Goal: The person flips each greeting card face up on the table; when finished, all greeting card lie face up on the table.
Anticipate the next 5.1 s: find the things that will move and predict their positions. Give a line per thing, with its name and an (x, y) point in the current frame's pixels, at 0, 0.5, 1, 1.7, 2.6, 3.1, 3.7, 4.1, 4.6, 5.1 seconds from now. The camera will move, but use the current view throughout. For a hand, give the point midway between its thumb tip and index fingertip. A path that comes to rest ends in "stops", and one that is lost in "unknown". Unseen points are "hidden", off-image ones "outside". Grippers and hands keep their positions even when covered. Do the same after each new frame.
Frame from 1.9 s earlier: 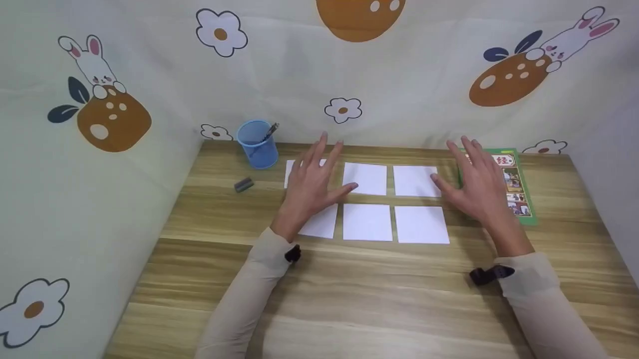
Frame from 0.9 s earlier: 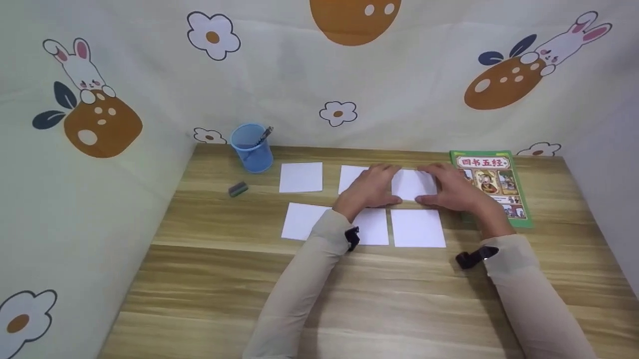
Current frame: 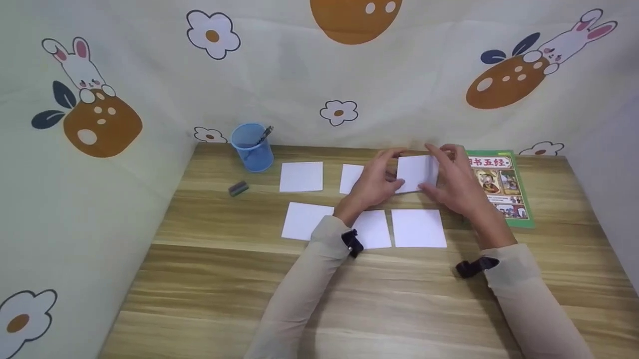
greeting card with red calligraphy 师恩难忘: (359, 179) (359, 179) (359, 179) (359, 179) (360, 177) (364, 166) (361, 182) stops
left hand: (402, 169) (420, 170) (405, 206) (388, 196) (350, 181) (357, 176) (354, 204) (354, 205) (342, 198) (294, 194)
right hand: (418, 169) (420, 157) (422, 184) (416, 183) (366, 193) (360, 172) (365, 190) (366, 192) (366, 193) (356, 186)

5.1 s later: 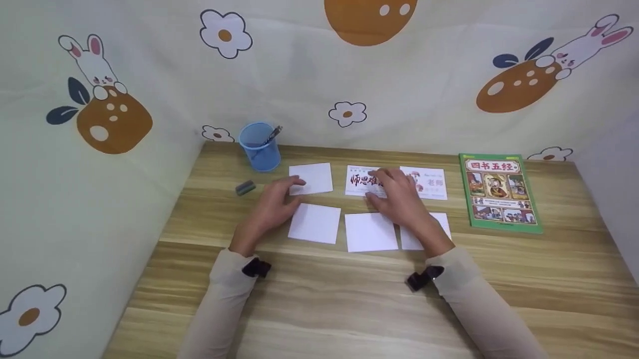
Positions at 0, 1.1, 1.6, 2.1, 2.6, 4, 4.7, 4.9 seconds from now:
left hand: (301, 194) (296, 178) (309, 178) (318, 192) (311, 207) (317, 199) (363, 234) (362, 237)
right hand: (363, 187) (317, 208) (314, 194) (316, 188) (321, 201) (327, 193) (398, 219) (415, 226)

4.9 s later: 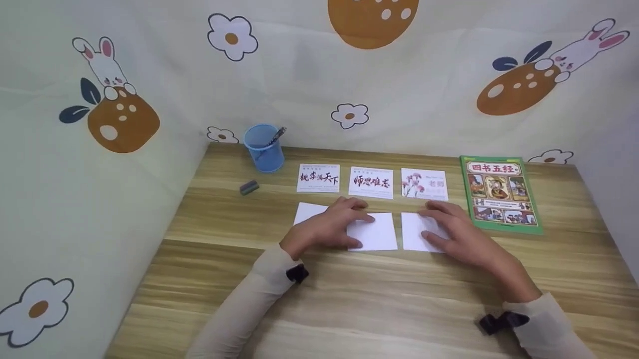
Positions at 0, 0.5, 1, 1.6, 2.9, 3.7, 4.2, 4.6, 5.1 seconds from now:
greeting card with sunflowers: (427, 232) (429, 231) (429, 229) (429, 228) (429, 228) (435, 219) (439, 217) (430, 223) (431, 222)
left hand: (364, 236) (398, 237) (420, 237) (422, 227) (416, 217) (417, 205) (434, 235) (413, 244) (417, 248)
right hand: (416, 227) (425, 230) (434, 231) (434, 229) (445, 219) (437, 222) (448, 206) (445, 227) (444, 229)

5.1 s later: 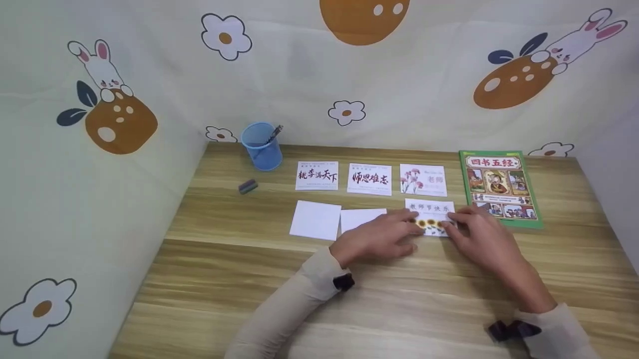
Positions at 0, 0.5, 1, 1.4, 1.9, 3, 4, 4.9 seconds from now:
greeting card with red calligraphy 老师您辛苦了: (364, 225) (365, 227) (371, 221) (371, 218) (370, 218) (374, 205) (372, 213) (373, 218)
left hand: (416, 244) (383, 245) (361, 242) (363, 238) (355, 219) (362, 195) (358, 217) (364, 233)
right hand: (442, 225) (443, 223) (400, 226) (397, 224) (380, 230) (375, 221) (384, 213) (382, 220)

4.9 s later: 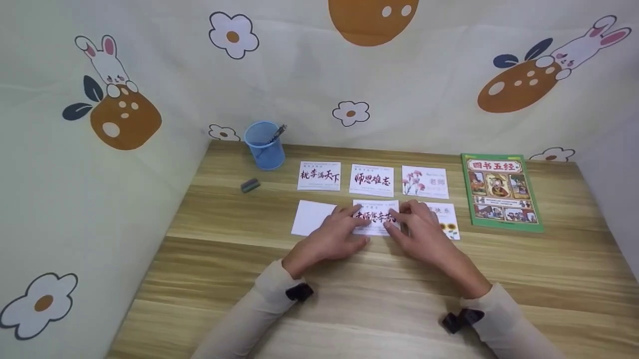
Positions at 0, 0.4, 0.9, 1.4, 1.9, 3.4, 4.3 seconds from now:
greeting card with flowers and vertical text: (316, 218) (316, 218) (316, 218) (319, 221) (314, 218) (328, 201) (317, 213)
left hand: (365, 234) (366, 234) (351, 225) (314, 211) (304, 206) (320, 207) (307, 216)
right hand: (384, 221) (383, 222) (382, 223) (339, 234) (327, 237) (326, 208) (327, 232)

